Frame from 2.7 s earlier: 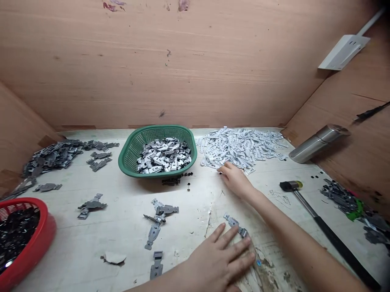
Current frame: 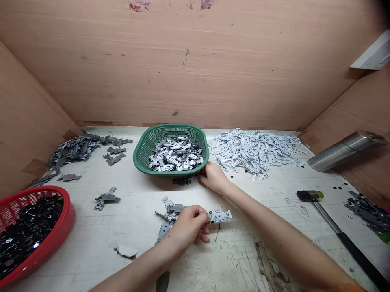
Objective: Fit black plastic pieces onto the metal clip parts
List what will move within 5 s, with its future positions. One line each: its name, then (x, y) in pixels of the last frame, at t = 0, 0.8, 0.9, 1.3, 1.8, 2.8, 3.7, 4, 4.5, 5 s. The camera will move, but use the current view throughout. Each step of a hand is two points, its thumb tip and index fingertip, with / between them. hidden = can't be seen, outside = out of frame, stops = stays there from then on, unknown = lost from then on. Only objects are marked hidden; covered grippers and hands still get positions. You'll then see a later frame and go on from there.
black plastic wheel axle: hidden hidden hidden hidden (227, 194) (228, 220) stops
white car-shaped cover: hidden hidden hidden hidden hidden hidden (254, 197) (244, 213) (242, 223) (222, 220)
right hand: (203, 175)/(200, 172) (217, 176)/(219, 174) (219, 177)/(219, 177) (229, 181)/(224, 181) (230, 195)/(229, 197) (233, 224)/(232, 229) (263, 199)/(257, 200) (243, 219)/(245, 219) (254, 225)/(255, 231) (231, 218)/(238, 226)

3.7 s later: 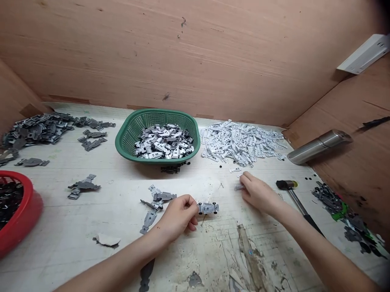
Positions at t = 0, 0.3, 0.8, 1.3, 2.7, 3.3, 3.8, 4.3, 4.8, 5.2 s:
gray chassis-shaped clip: (165, 196) (165, 196) (165, 196) (165, 196) (170, 198) (194, 214) (206, 209) (199, 207) (202, 204) (208, 212)
black plastic wheel axle: hidden hidden hidden hidden hidden (189, 169) (193, 184) (198, 204) (193, 203) (200, 211)
white car-shaped cover: (239, 187) (230, 202) (228, 210) (209, 209) hidden hidden hidden hidden hidden hidden
left hand: (198, 209)/(195, 212) (200, 208)/(196, 212) (199, 208)/(195, 212) (200, 209)/(196, 213) (172, 194)/(170, 190) (196, 205)/(195, 211) (202, 205)/(195, 205) (199, 203)/(196, 210) (191, 198)/(187, 202) (199, 209)/(196, 215)
right hand: (247, 189)/(243, 189) (229, 207)/(231, 207) (239, 212)/(240, 217) (219, 206)/(224, 214) (193, 128)/(194, 144) (194, 170)/(193, 171) (213, 204)/(209, 204) (204, 211)/(202, 213) (190, 170)/(184, 170) (214, 187)/(211, 188)

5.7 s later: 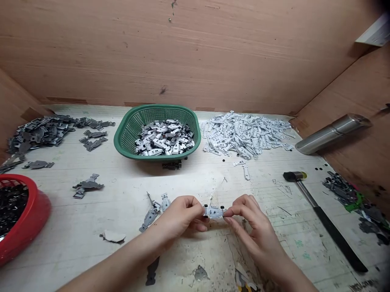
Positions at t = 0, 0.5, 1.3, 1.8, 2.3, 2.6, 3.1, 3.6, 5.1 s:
gray chassis-shaped clip: (214, 213) (215, 210) (214, 212) (214, 211) (215, 215) (214, 213) (214, 213) (200, 198) hidden
gray chassis-shaped clip: (151, 200) (151, 200) (151, 200) (151, 200) (151, 200) (151, 200) (151, 200) hidden (203, 207)
white car-shaped cover: (246, 172) (246, 172) (253, 187) (257, 196) (217, 212) (215, 211) (215, 210) (200, 195) hidden
left hand: (207, 209)/(201, 214) (207, 208)/(201, 212) (206, 207)/(200, 212) (205, 207)/(200, 213) (208, 209)/(200, 212) (208, 208)/(200, 211) (209, 206)/(200, 211) (203, 194)/(190, 189) (203, 209)/(200, 212)
right hand: (233, 219)/(229, 220) (244, 193)/(242, 192) (253, 194)/(240, 193) (262, 205)/(266, 210) (227, 214)/(232, 219) (226, 212)/(232, 219) (225, 212)/(228, 220) (210, 196)/(218, 202) (214, 207)/(210, 208)

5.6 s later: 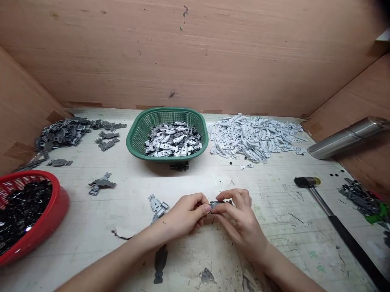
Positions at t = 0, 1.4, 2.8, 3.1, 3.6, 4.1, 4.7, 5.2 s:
gray chassis-shaped clip: (215, 206) (219, 206) (220, 207) (222, 208) (223, 211) (222, 210) (220, 212) (213, 211)
black plastic wheel axle: hidden (231, 187) (227, 206) (229, 206) (231, 208) (230, 208) (229, 211) hidden
white car-shaped cover: (247, 166) (247, 166) (253, 181) (257, 201) (226, 209) (224, 208) (222, 210) (214, 208)
right hand: (221, 210)/(215, 214) (235, 190)/(232, 191) (258, 181)/(258, 184) (267, 204)/(272, 214) (234, 205)/(241, 215) (234, 208)/(241, 211) (231, 212)/(233, 216) (221, 213)/(227, 218)

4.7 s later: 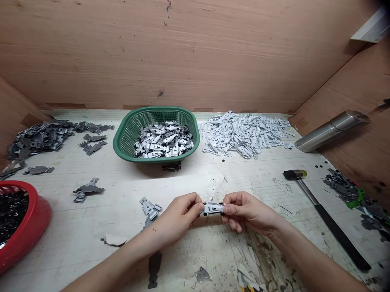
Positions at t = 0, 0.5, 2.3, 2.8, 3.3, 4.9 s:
gray chassis-shaped clip: (213, 210) (205, 210) hidden hidden hidden hidden
white car-shaped cover: (213, 208) (205, 208) hidden hidden hidden hidden
red basket of black pieces: (18, 222) (18, 222) (18, 222) outside outside outside
left hand: (205, 203)/(201, 215) (211, 206)/(206, 209) (172, 177)/(164, 155) outside (45, 221)/(28, 192) unknown
right hand: (223, 209)/(226, 213) (214, 211)/(220, 215) (324, 161)/(319, 161) unknown

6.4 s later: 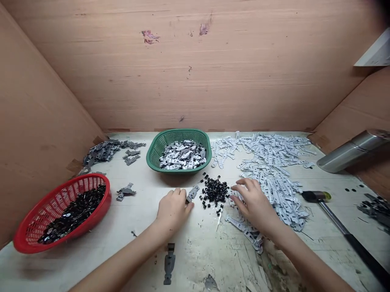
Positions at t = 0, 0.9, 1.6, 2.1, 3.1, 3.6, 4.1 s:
gray chassis-shaped clip: hidden (194, 218) (230, 246) (215, 222) (216, 228) (212, 227) (212, 227)
left hand: (190, 201)/(185, 200) (175, 217)/(182, 219) (218, 239)/(216, 241) (209, 219)/(206, 225) (211, 225)/(208, 232) stops
right hand: (232, 197)/(230, 193) (176, 198)/(174, 192) (236, 215)/(235, 217) (225, 224)/(222, 227) (226, 225)/(223, 227) (219, 227)/(214, 227) (215, 231)/(213, 232)

